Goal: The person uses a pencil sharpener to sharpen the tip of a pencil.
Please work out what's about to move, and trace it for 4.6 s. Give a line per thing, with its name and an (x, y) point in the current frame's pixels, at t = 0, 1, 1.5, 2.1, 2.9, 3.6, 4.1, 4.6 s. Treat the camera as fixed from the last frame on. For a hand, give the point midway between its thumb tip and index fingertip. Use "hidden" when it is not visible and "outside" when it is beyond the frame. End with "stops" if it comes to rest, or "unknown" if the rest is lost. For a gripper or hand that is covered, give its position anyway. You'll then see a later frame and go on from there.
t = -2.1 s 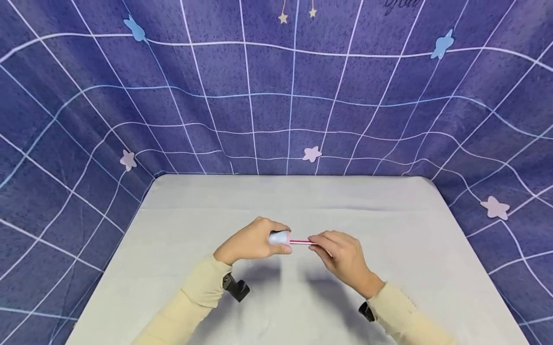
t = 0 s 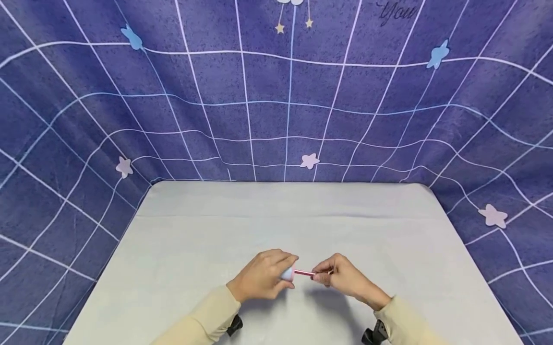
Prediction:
light blue and pink pencil sharpener: (287, 273) (286, 256) (291, 259) (294, 276) (277, 266) (287, 280) (280, 269) (282, 268)
red striped pencil: (310, 274) (312, 258) (315, 258) (316, 273) (305, 270) (309, 278) (307, 270) (308, 270)
left hand: (291, 273) (292, 258) (296, 257) (298, 273) (286, 270) (289, 278) (286, 269) (289, 271)
right hand: (305, 279) (310, 260) (309, 263) (313, 276) (302, 269) (304, 281) (303, 272) (305, 270)

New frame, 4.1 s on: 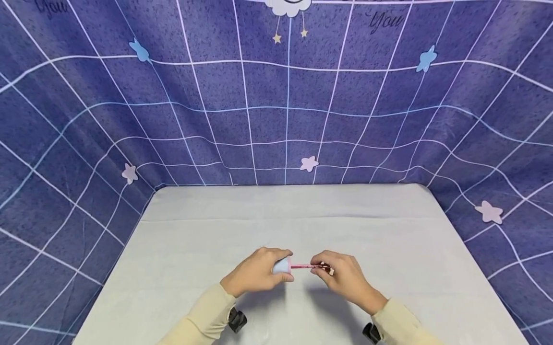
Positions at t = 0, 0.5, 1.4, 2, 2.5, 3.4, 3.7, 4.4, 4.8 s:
light blue and pink pencil sharpener: (282, 266) (283, 266) (293, 270) (286, 259) (293, 265) (282, 260) (281, 256) (288, 274) (283, 259)
right hand: (304, 268) (305, 266) (309, 272) (308, 258) (310, 267) (302, 260) (306, 255) (303, 271) (303, 260)

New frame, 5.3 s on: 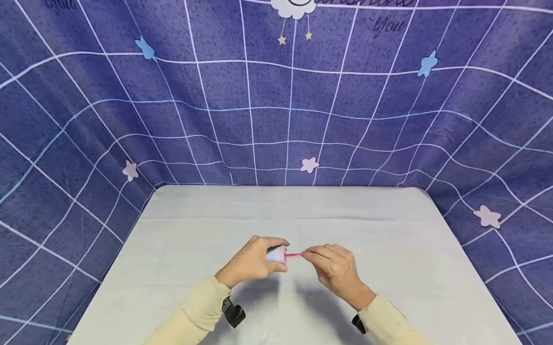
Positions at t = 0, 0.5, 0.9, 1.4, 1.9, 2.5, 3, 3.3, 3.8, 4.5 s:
light blue and pink pencil sharpener: (276, 255) (288, 265) (282, 262) (280, 253) (284, 256) (283, 254) (280, 250) (285, 256) (287, 271) (285, 269)
red striped pencil: (302, 255) (309, 262) (306, 258) (305, 254) (308, 252) (306, 251) (306, 250) (309, 255) (310, 272) (309, 269)
left hand: (283, 257) (290, 263) (287, 259) (288, 256) (289, 254) (287, 251) (287, 249) (290, 255) (292, 270) (291, 266)
right hand: (299, 253) (304, 262) (302, 262) (303, 254) (299, 255) (300, 254) (306, 249) (305, 255) (303, 275) (302, 271)

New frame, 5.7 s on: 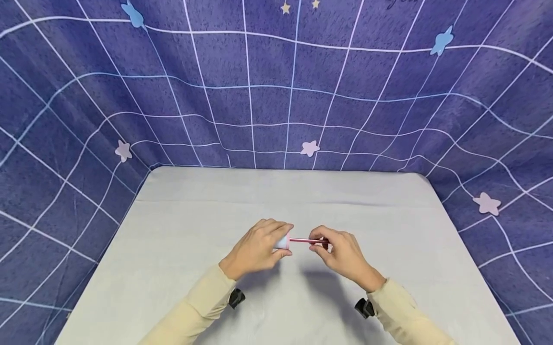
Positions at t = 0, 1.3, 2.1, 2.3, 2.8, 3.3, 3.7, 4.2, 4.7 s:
light blue and pink pencil sharpener: (283, 241) (278, 239) (274, 234) (279, 240) (275, 239) (279, 227) (281, 232) (278, 221) (275, 219)
red striped pencil: (307, 241) (302, 238) (300, 234) (302, 239) (300, 238) (305, 226) (303, 230) (303, 219) (303, 219)
left hand: (287, 240) (283, 237) (280, 234) (282, 238) (279, 237) (286, 227) (285, 229) (282, 219) (283, 219)
right hand: (304, 243) (301, 242) (300, 233) (298, 241) (298, 239) (307, 223) (299, 232) (300, 221) (304, 219)

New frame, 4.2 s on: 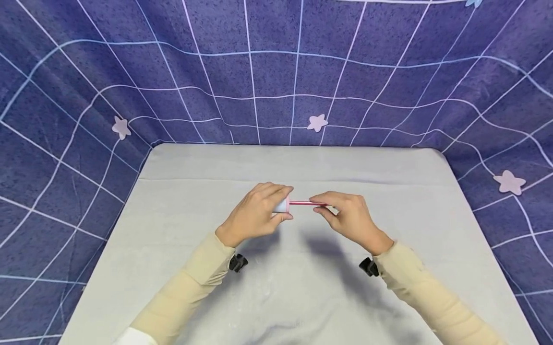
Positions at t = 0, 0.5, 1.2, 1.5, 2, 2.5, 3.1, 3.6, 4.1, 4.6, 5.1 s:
light blue and pink pencil sharpener: (282, 205) (279, 203) (290, 219) (287, 215) (283, 206) (288, 213) (293, 228) (283, 211) (281, 207) (285, 223) (285, 219)
red striped pencil: (308, 203) (309, 204) (314, 214) (313, 212) (313, 208) (314, 210) (316, 224) (311, 211) (311, 209) (312, 222) (311, 218)
left hand: (287, 203) (288, 204) (294, 215) (291, 212) (292, 208) (295, 213) (296, 225) (289, 211) (290, 210) (292, 223) (290, 218)
right hand: (306, 205) (310, 204) (310, 217) (309, 215) (314, 204) (309, 212) (310, 227) (310, 211) (309, 209) (308, 224) (307, 221)

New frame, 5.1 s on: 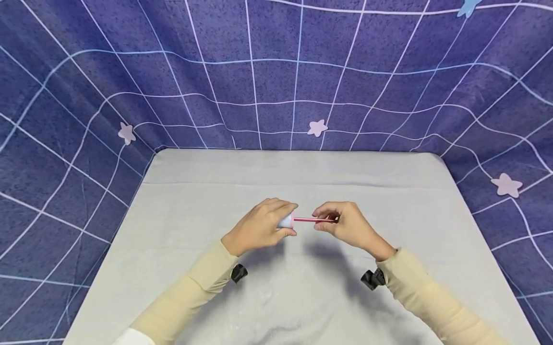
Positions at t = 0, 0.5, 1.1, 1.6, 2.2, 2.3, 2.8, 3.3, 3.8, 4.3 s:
light blue and pink pencil sharpener: (286, 220) (282, 211) (284, 214) (292, 231) (284, 213) (281, 212) (286, 211) (298, 235) (294, 226) (286, 216)
red striped pencil: (312, 219) (312, 212) (311, 214) (313, 228) (311, 213) (310, 213) (312, 214) (319, 230) (317, 223) (316, 217)
left hand: (291, 219) (291, 213) (292, 216) (294, 228) (291, 213) (290, 213) (294, 215) (299, 231) (296, 224) (294, 223)
right hand: (308, 223) (311, 212) (307, 215) (309, 229) (308, 216) (307, 215) (311, 214) (315, 231) (313, 228) (313, 216)

